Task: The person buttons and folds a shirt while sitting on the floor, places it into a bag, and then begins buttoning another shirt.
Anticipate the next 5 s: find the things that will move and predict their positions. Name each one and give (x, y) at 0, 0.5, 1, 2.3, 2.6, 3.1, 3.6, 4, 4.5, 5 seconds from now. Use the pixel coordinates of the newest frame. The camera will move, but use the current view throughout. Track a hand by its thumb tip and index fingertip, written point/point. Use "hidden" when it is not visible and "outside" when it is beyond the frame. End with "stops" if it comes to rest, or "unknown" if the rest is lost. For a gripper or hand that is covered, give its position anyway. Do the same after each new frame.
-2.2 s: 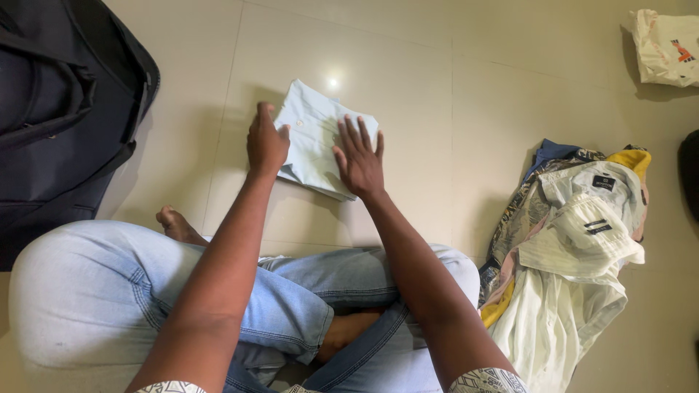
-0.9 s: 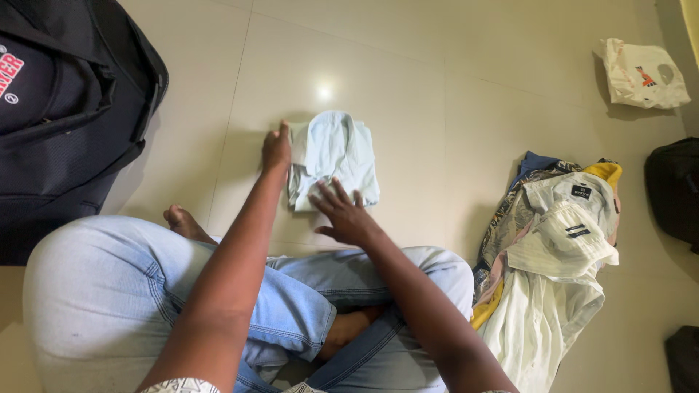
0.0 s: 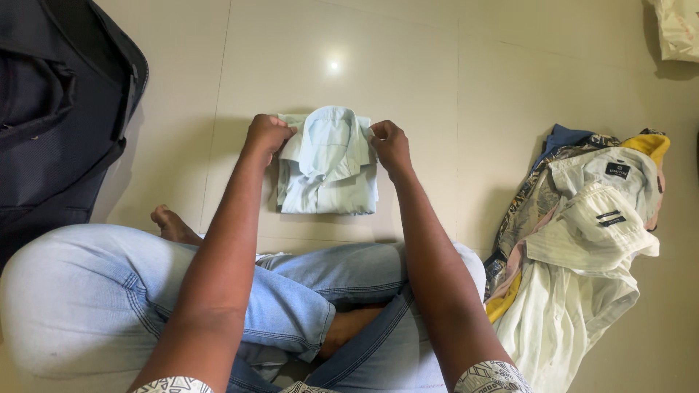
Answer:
light blue folded shirt: (327, 164) (323, 155) (323, 154) (317, 152) (320, 152) (318, 152) (316, 151) (314, 151) (325, 150) (326, 156)
left hand: (294, 129)/(290, 132) (267, 125)/(267, 121) (282, 164)/(281, 164) (300, 138)/(296, 124) (299, 149)/(295, 133) (287, 120)/(275, 119) (269, 120)/(256, 115) (288, 156)/(269, 151) (293, 165)/(257, 160) (309, 179)/(284, 173)
right hand: (372, 138)/(373, 132) (370, 144)/(374, 139) (367, 177)/(371, 172) (329, 148)/(330, 139) (319, 153)/(325, 141) (324, 146)/(327, 143) (333, 151)/(326, 137) (321, 163)/(322, 150) (371, 186)/(378, 176) (349, 177)/(368, 166)

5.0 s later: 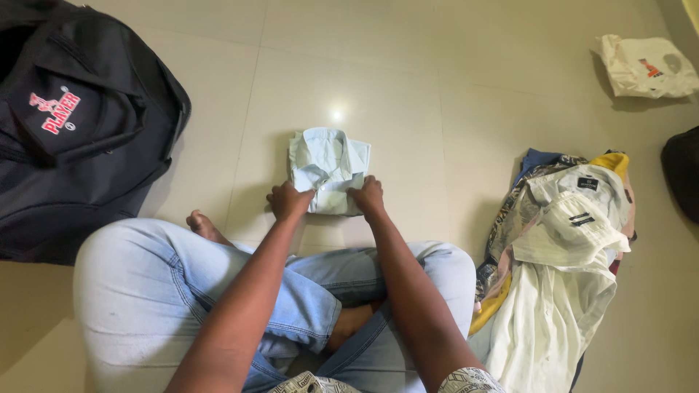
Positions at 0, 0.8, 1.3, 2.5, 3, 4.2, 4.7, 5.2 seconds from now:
light blue folded shirt: (328, 172) (333, 170) (348, 173) (357, 176) (343, 118) (258, 97) (270, 111) (249, 118)
black duffel bag: (81, 133) (81, 133) (81, 133) (266, 131) (253, 134) (256, 135) (261, 141) (243, 142)
left hand: (313, 191)/(292, 187) (346, 228)/(346, 215) (60, 137)/outside (243, 123)/(241, 114) (207, 125)/(202, 89) (220, 129)/(190, 82) (223, 130)/(197, 82) (211, 113)/(208, 87)
right hand: (348, 189)/(364, 180) (338, 185)/(343, 183) (350, 182)/(359, 181) (360, 182)/(369, 186) (355, 144)/(363, 142) (260, 128)/(276, 106) (276, 144)/(279, 136) (290, 175)/(304, 143)

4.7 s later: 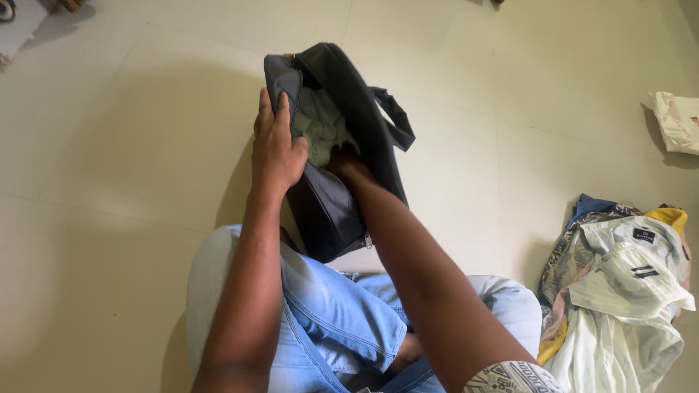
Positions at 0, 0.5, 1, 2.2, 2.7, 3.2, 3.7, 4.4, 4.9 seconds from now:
black duffel bag: (333, 153) (328, 153) (324, 165) (147, 149) stops
cream striped long-sleeve shirt: (617, 322) (617, 322) (617, 322) (619, 336) (675, 365) outside (391, 227) (374, 169) (368, 162)
left hand: (296, 140)/(279, 94) (291, 123)/(291, 99) (299, 123)/(323, 112) unknown
right hand: (325, 158)/(326, 150) (363, 188)/(384, 157) (390, 218)/(390, 193) (600, 254)/(672, 256) outside (685, 161)/(693, 147) (416, 182)/(427, 173) (395, 161)/(409, 142) (436, 219)/(436, 206)

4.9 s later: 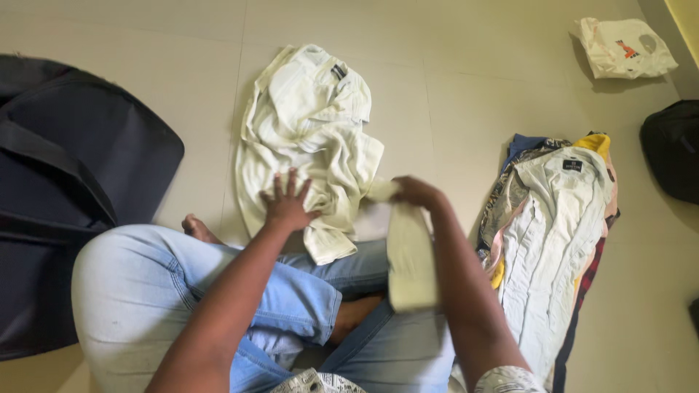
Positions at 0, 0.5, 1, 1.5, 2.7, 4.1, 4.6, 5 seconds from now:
cream striped long-sleeve shirt: (308, 153) (313, 142) (309, 144) (308, 138) (309, 150) (316, 147) (334, 145) (336, 154)
left hand: (321, 215)/(308, 178) (310, 205)/(296, 171) (300, 217)/(290, 206) (289, 154)/(302, 166) (301, 222)/(298, 175) (260, 134)/(235, 131) (290, 125)/(292, 118) (313, 163)/(306, 137)
right hand: (396, 197)/(397, 184) (363, 189)/(371, 185) (368, 155)/(371, 155) (319, 181)/(312, 170) (384, 165)/(384, 160) (338, 200)/(342, 192) stops

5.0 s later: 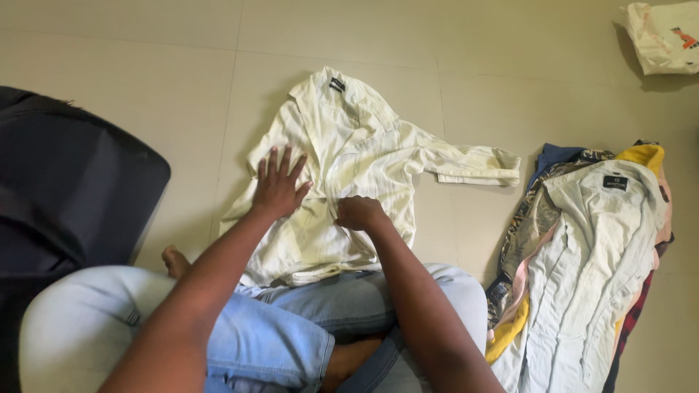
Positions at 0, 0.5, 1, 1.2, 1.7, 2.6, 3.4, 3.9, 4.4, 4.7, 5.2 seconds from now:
cream striped long-sleeve shirt: (330, 180) (326, 143) (329, 143) (326, 136) (328, 139) (347, 114) (338, 153) (344, 160) (332, 140) (334, 151) (338, 153)
left hand: (310, 180)/(303, 151) (291, 114)/(274, 92) (257, 161)/(258, 156) (234, 171)/(210, 165) (283, 192)/(269, 182) (159, 133)/(129, 102) (288, 183)/(283, 178) (259, 140)/(255, 129) (229, 98)/(205, 75) (283, 140)/(255, 108) (281, 194)/(250, 182)
right hand: (336, 221)/(342, 212) (389, 145)/(387, 144) (402, 171)/(409, 165) (420, 182)/(437, 173) (324, 228)/(341, 177) (388, 151)/(393, 142) (385, 187)/(393, 181) (439, 153)/(452, 146) (452, 116)/(457, 111) (373, 149)/(379, 125) (382, 195)/(410, 169)

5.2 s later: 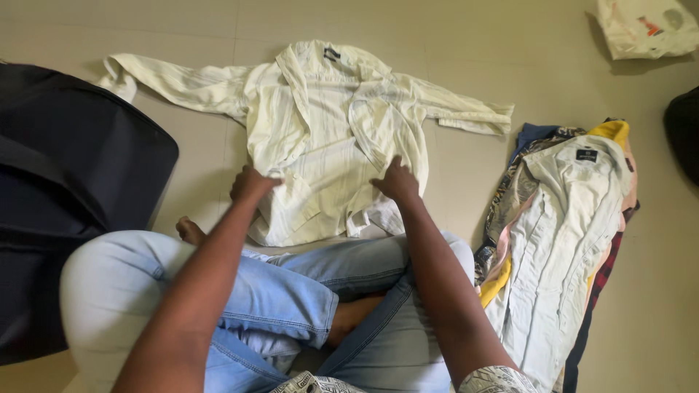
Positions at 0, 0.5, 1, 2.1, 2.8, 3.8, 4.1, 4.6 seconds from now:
cream striped long-sleeve shirt: (333, 144) (333, 151) (329, 142) (338, 143) (330, 151) (331, 148) (329, 148) (323, 133)
left hand: (282, 181)/(254, 172) (285, 183)/(283, 171) (289, 168)/(280, 176) (324, 226)/(335, 214) (302, 219)/(300, 189) (317, 160)/(305, 151) (358, 118)/(341, 91) (322, 84)/(307, 64)
right hand: (373, 182)/(398, 159) (402, 173)/(398, 174) (388, 159)/(376, 154) (389, 173)/(397, 163) (364, 171)/(367, 168) (351, 172)/(355, 167) (344, 166)/(346, 161) (378, 152)/(383, 148)

